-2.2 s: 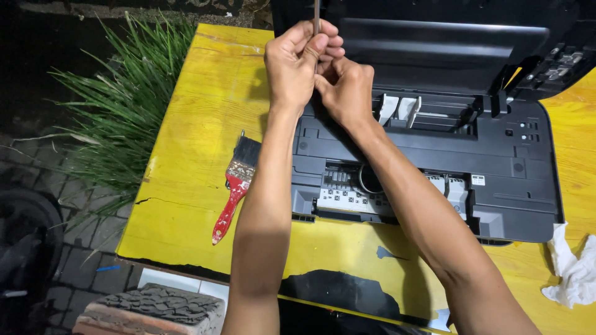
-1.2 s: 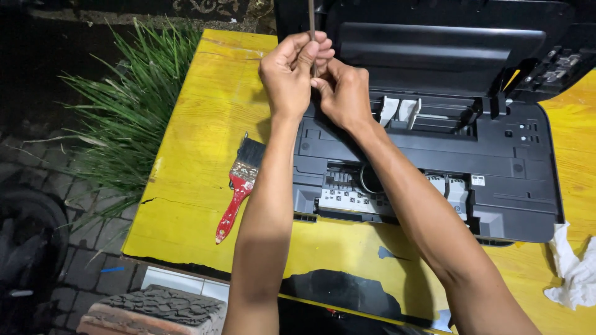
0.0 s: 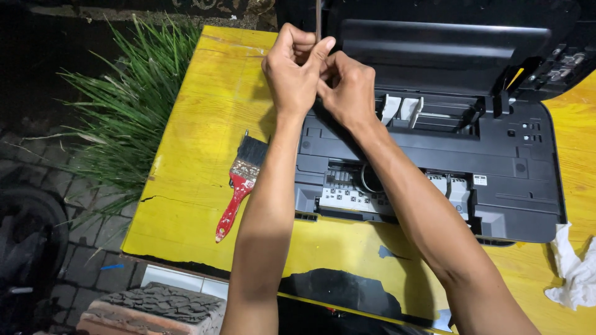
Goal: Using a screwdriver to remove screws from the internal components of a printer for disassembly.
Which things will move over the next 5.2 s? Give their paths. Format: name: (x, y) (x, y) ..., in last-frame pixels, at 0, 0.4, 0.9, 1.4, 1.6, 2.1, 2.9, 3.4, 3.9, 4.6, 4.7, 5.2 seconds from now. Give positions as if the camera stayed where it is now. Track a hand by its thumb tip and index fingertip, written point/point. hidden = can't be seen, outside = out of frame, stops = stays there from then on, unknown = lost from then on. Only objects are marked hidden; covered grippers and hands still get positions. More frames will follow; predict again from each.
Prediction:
long screwdriver with yellow handle: (319, 19) (320, 17) (318, 17) (323, 17) (323, 16) (317, 19) (319, 19) (321, 18) (325, 19) (330, 18) (328, 19) (333, 19)
left hand: (331, 39)/(312, 48) (320, 40)/(328, 36) (333, 43)/(313, 53) (334, 46)/(327, 41) (326, 44)/(326, 44) (334, 44)/(310, 51) (338, 48)/(315, 57) (325, 50)/(329, 39) (339, 47)/(324, 46) (333, 50)/(326, 54) (343, 49)/(319, 58) (338, 52)/(325, 52)
right hand: (313, 73)/(324, 76) (317, 73)/(325, 77) (320, 78)/(323, 78) (325, 69)/(331, 81) (317, 76)/(330, 84) (318, 75)/(325, 79) (316, 71)/(323, 73) (322, 60)/(329, 79) (323, 66)/(329, 73) (320, 66)/(316, 60) (322, 70)/(331, 79) (323, 69)/(328, 75)

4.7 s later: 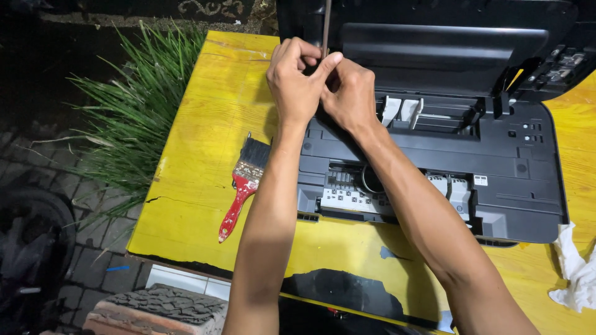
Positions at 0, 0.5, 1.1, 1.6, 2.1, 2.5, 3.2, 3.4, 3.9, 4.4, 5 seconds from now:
left hand: (341, 53)/(318, 62) (337, 56)/(324, 56) (322, 52)/(323, 47) (322, 58)/(322, 47) (333, 56)/(316, 55) (318, 57)/(324, 46) (329, 56)/(320, 49) (322, 58)/(329, 52) (333, 55)/(322, 49) stops
right hand: (322, 74)/(331, 82) (323, 73)/(328, 79) (319, 71)/(325, 82) (321, 73)/(332, 83) (321, 72)/(326, 75) (320, 72)/(325, 82) (318, 73)/(334, 84) (316, 73)/(332, 85) (319, 74)/(329, 79) (322, 70)/(323, 74) (321, 72)/(324, 72)

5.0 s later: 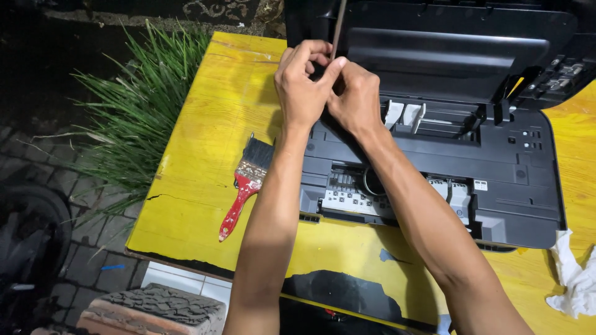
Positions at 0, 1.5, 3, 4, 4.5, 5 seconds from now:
long screwdriver with yellow handle: (339, 26) (358, 30) (415, 42) (350, 64) (312, 111) (256, 184)
left hand: (342, 59)/(330, 52) (318, 46)/(319, 55) (307, 83)/(320, 67) (272, 222)/(276, 219) (268, 229)/(270, 227) (260, 234)/(259, 222)
right hand: (327, 74)/(330, 74) (329, 70)/(336, 74) (364, 56)/(364, 51) (338, 76)/(332, 71) (309, 156)/(293, 152) (280, 237)/(266, 232)

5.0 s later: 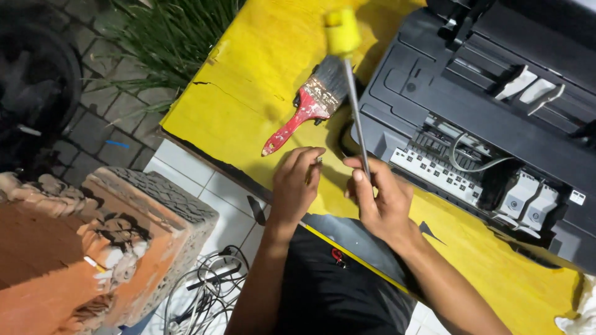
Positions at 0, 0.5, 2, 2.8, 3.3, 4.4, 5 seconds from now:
long screwdriver with yellow handle: (355, 104) (334, 113) (363, 198) (360, 144) (362, 117) (294, 128) (291, 113)
red-handled paintbrush: (309, 104) (309, 104) (309, 104) (309, 104) (314, 102) (266, 91) (269, 92)
left hand: (317, 162)/(323, 149) (319, 158)/(324, 147) (356, 204)/(359, 175) (329, 200)/(336, 180) (298, 147)/(294, 123) (257, 122)/(253, 105) (277, 166)/(281, 142)
right hand: (359, 172)/(345, 162) (347, 168)/(337, 161) (389, 227)/(393, 230) (363, 215)/(367, 176) (335, 173)/(332, 169) (281, 162)/(285, 158) (284, 158)/(283, 138)

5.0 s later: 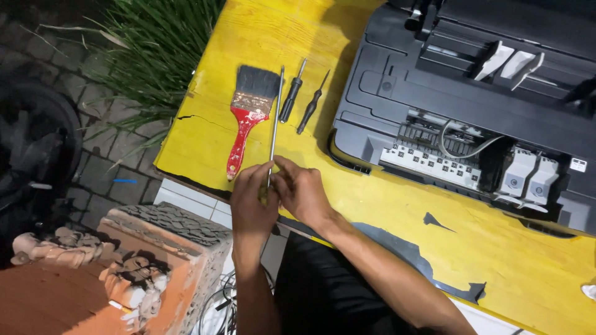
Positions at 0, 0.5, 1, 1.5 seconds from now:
left hand: (272, 186)/(270, 163) (293, 176)/(296, 168) (305, 170)/(309, 157) (309, 141)/(311, 119)
right hand: (277, 178)/(272, 159) (327, 201)/(322, 195) (325, 195)/(308, 176) (337, 200)/(321, 186)

